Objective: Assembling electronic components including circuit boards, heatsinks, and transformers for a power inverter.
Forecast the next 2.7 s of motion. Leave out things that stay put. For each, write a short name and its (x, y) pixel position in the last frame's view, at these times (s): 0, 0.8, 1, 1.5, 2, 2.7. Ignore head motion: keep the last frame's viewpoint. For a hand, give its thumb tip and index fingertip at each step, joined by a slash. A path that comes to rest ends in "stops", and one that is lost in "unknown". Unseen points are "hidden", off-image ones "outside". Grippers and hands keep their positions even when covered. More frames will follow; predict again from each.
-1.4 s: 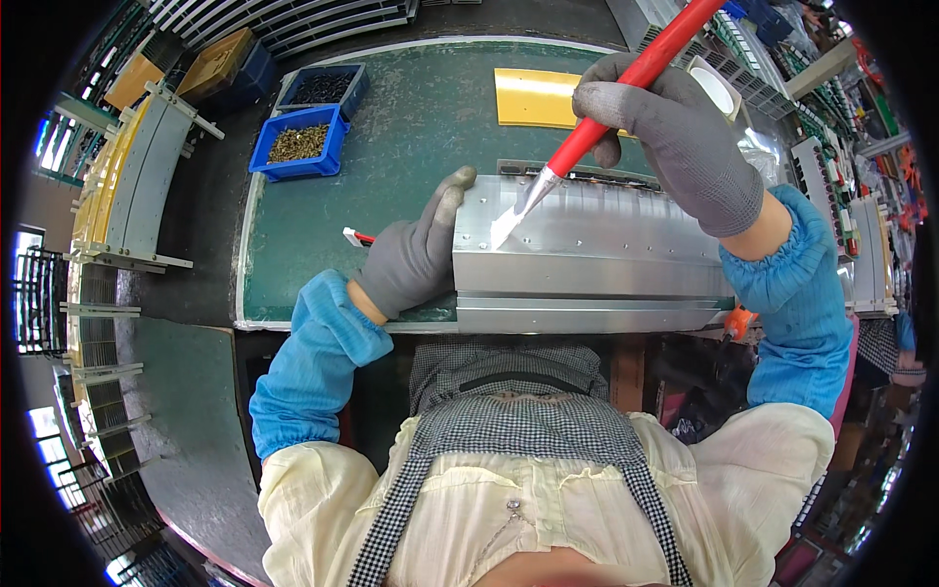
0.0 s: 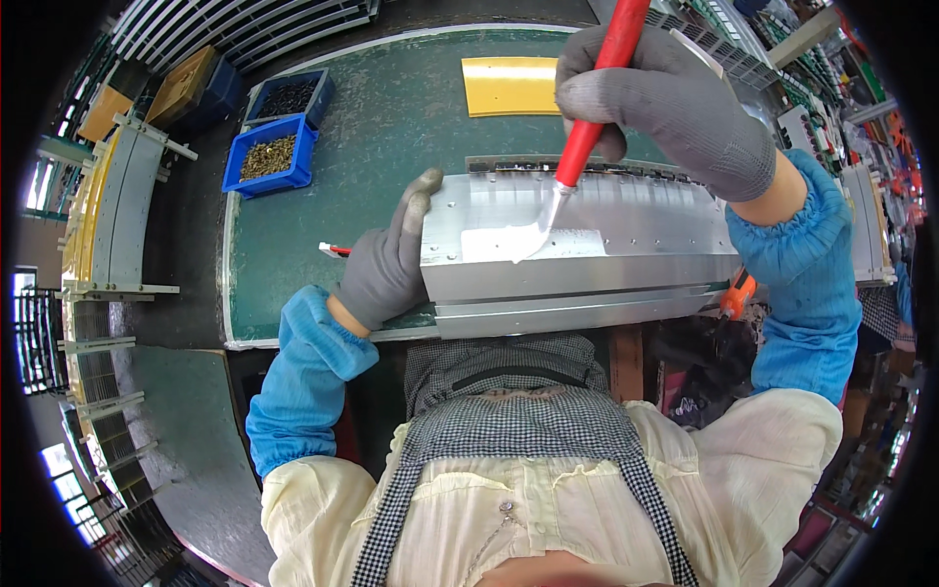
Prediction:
red-handled brush: (593, 117) (657, 130) (676, 146) (661, 133) (551, 126) (723, 158)
left hand: (442, 256)/(430, 195) (451, 257)/(481, 218) (410, 202)/(480, 212) (447, 263)/(468, 202) (452, 264)/(452, 202) (399, 218)/(449, 201)
right hand: (566, 92)/(561, 93) (658, 89)/(648, 98) (663, 132)/(648, 129) (654, 87)/(647, 117) (524, 110)/(527, 116) (724, 136)/(712, 138)

